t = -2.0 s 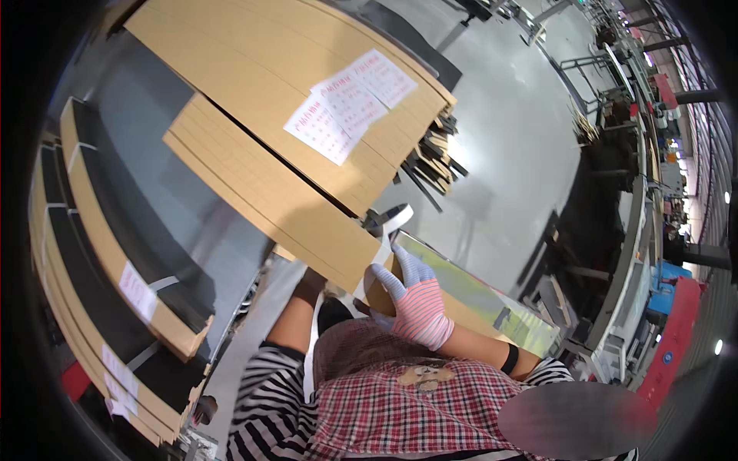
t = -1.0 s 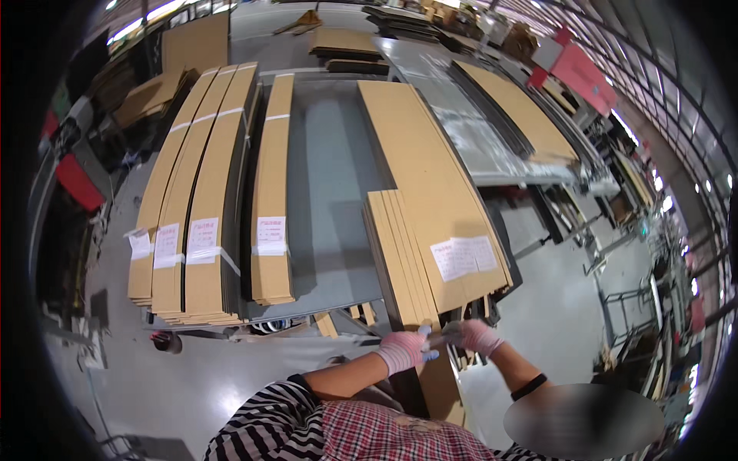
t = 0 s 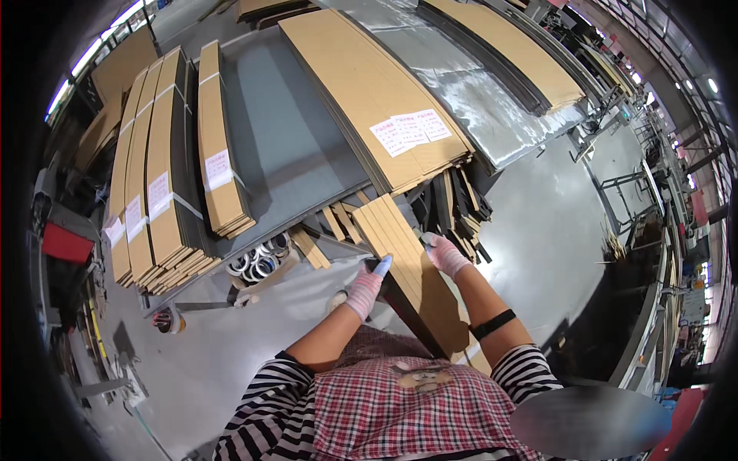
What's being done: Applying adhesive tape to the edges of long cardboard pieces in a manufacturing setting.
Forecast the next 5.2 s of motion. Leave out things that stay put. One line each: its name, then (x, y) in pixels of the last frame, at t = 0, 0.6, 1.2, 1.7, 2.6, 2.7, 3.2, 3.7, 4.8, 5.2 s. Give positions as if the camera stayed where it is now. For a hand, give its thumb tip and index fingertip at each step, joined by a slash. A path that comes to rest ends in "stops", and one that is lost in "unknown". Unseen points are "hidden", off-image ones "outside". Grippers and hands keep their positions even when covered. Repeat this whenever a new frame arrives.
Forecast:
taped bundle of long cardboard strips: (438, 305) (424, 293) (424, 293) (428, 283) (435, 286) (435, 286) (476, 335) (498, 387) (352, 398) (492, 388)
roll of white tape: (429, 242) (398, 217) (408, 215) (407, 242) (409, 217) (401, 224) (496, 373) hidden hidden hidden
left hand: (390, 262)/(368, 262) (387, 255)/(386, 254) (365, 270)/(368, 267) (382, 261)/(390, 258) (410, 253)/(402, 236) (409, 276)/(411, 264) (428, 285)/(431, 260) (471, 395)/(509, 382) (349, 406)/(349, 373) (462, 426)/(521, 388)
right hand: (440, 242)/(436, 237) (402, 252)/(361, 226) (393, 260)/(406, 223) (380, 277)/(389, 238) (400, 228)/(397, 226) (398, 234)/(398, 230) (478, 380)/(469, 363) (447, 420)/(453, 407) (363, 425)/(363, 375) (570, 447)/(567, 430)

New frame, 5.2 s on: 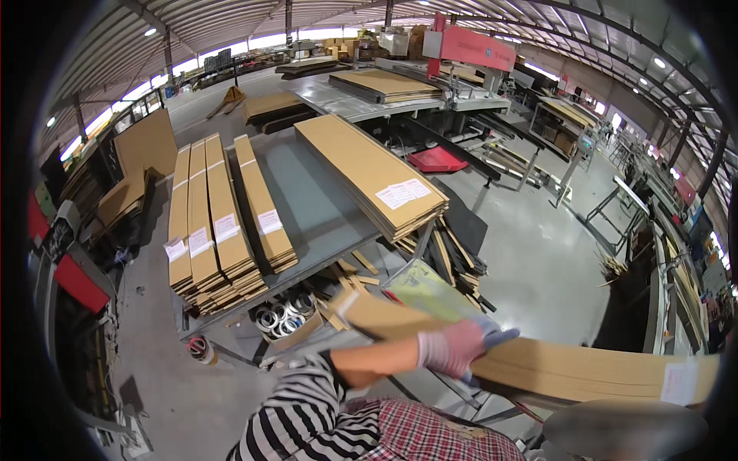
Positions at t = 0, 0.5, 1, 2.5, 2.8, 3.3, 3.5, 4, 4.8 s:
taped bundle of long cardboard strips: (502, 363) (344, 216) (236, 175) (243, 165) stops
bundle of long cardboard strips: (346, 169) (346, 169) (346, 169) (346, 169) (333, 166) (347, 189) (348, 202) stops
roll of white tape: hidden hidden (294, 232) (451, 299) (451, 299) (451, 299) (445, 301) (447, 235) (411, 226)
white paper label with red print: (390, 197) (390, 197) (390, 197) (370, 199) (361, 194) (388, 232) (385, 235) (387, 225) (387, 225)
left hand: (477, 385)/(515, 328) (320, 207)/(360, 198) (247, 203)/(250, 195) (367, 216)/(371, 197) (358, 211)/(364, 198) (388, 247)/(390, 235) (385, 252)/(386, 240) (438, 235)/(432, 223) (384, 278)/(380, 282)
right hand: (622, 430)/(613, 418) (481, 369)/(456, 346) (271, 237)/(279, 234) (422, 264)/(429, 254) (394, 228)/(386, 237) (429, 270)/(427, 277) (454, 307)/(451, 295) (453, 250)/(451, 240) (405, 242)/(415, 222)

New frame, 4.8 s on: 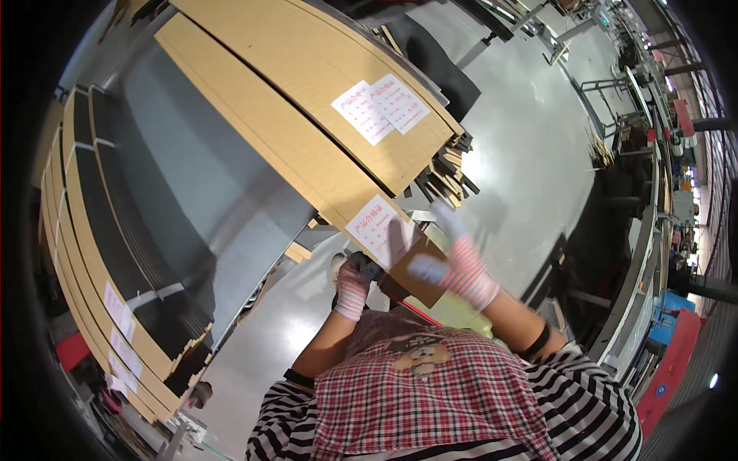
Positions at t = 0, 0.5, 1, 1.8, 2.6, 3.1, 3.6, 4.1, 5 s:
bundle of long cardboard strips: (283, 144) (291, 153) (254, 146) (277, 125) (405, 239) (405, 239) (381, 238) (387, 232) (390, 233)
roll of white tape: (424, 216) (407, 215) (406, 252) (443, 203) (479, 237) (439, 197) (424, 219) (367, 292) (437, 175)
white paper label with red print: (381, 229) (376, 233) (356, 215) (396, 226) (530, 360) hidden hidden hidden hidden
left hand: (375, 261)/(369, 267) (370, 260)/(375, 255) (381, 236)/(389, 227) (360, 221)/(358, 226) (429, 296)/(408, 283) (381, 276)/(379, 283) (361, 243)/(366, 237) (391, 290)/(381, 279) (409, 245)/(397, 237)
right hand: (417, 255)/(432, 207) (396, 284)/(398, 239) (411, 266)/(419, 221) (433, 202)/(430, 197) (467, 241)/(459, 227) (439, 206)/(433, 200) (410, 292)/(413, 247) (408, 286)/(413, 240) (446, 183)/(441, 175)

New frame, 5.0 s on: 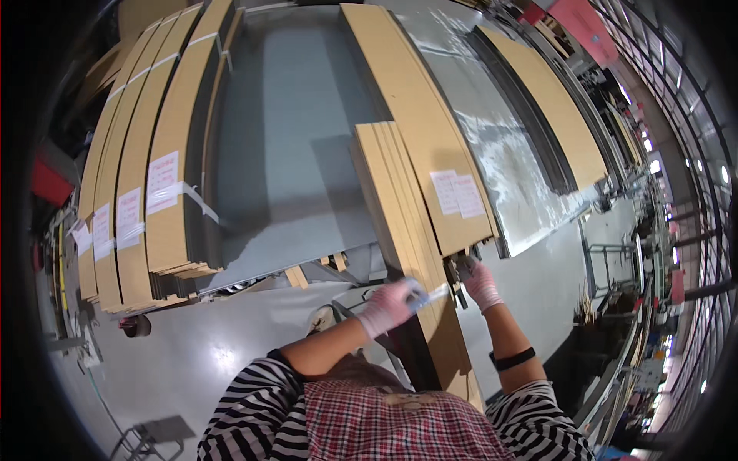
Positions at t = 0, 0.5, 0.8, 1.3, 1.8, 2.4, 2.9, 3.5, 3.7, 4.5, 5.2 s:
bundle of long cardboard strips: (424, 282) (446, 372) (445, 375) (445, 375) (445, 375) (459, 358) (495, 371) (495, 371) (495, 371) (477, 436) outside
roll of white tape: (464, 266) (461, 313) (484, 294) (461, 302) (453, 275) (412, 270) (434, 280) (466, 283) (444, 282) hidden hidden
left hand: (434, 297)/(427, 289) (422, 347)/(393, 326) (424, 337)/(403, 318) (430, 333)/(424, 333) (392, 311)/(397, 308) (390, 302)/(396, 297) (428, 289)/(425, 285) (439, 311)/(430, 289) (446, 331)/(441, 319) (444, 424)/(476, 419) (363, 452)/(402, 439)
right hand: (471, 273)/(469, 266) (459, 323)/(458, 320) (469, 308)/(467, 299) (456, 333)/(432, 296) (436, 315)/(458, 283) (417, 331)/(442, 297) (441, 310)/(457, 280) (447, 292)/(444, 286) (439, 288)/(437, 279) (406, 439)/(409, 425) outside

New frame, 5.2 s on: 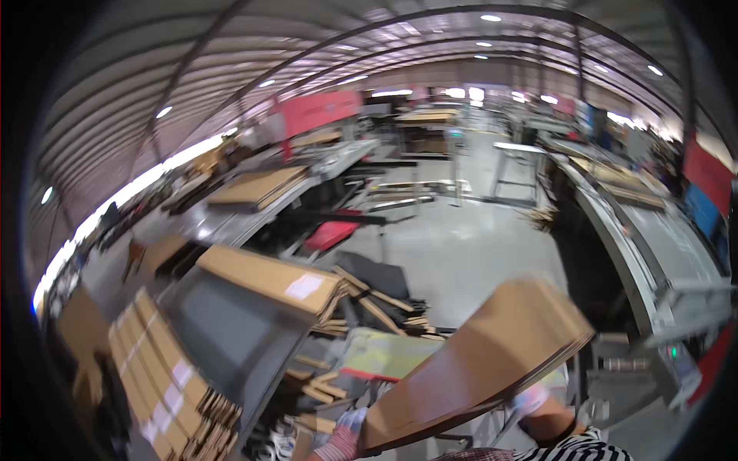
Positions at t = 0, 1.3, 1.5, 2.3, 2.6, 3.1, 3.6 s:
bundle of long cardboard strips: (473, 369) (339, 377) (273, 370) hidden hidden hidden hidden
white paper label with red print: (444, 380) (522, 386) (371, 402) hidden hidden hidden hidden
left hand: (391, 444)/(391, 408) (326, 394)/(348, 348) (283, 380)/(293, 352) (398, 398)/(408, 383) (480, 451)/(490, 438) (553, 403)/(554, 397) (554, 350)/(547, 345)
right hand: (504, 397)/(481, 371) (515, 435)/(512, 430) (441, 418)/(445, 400) (447, 408)/(450, 389) outside (562, 411)/(561, 406) (579, 342)/(573, 343)

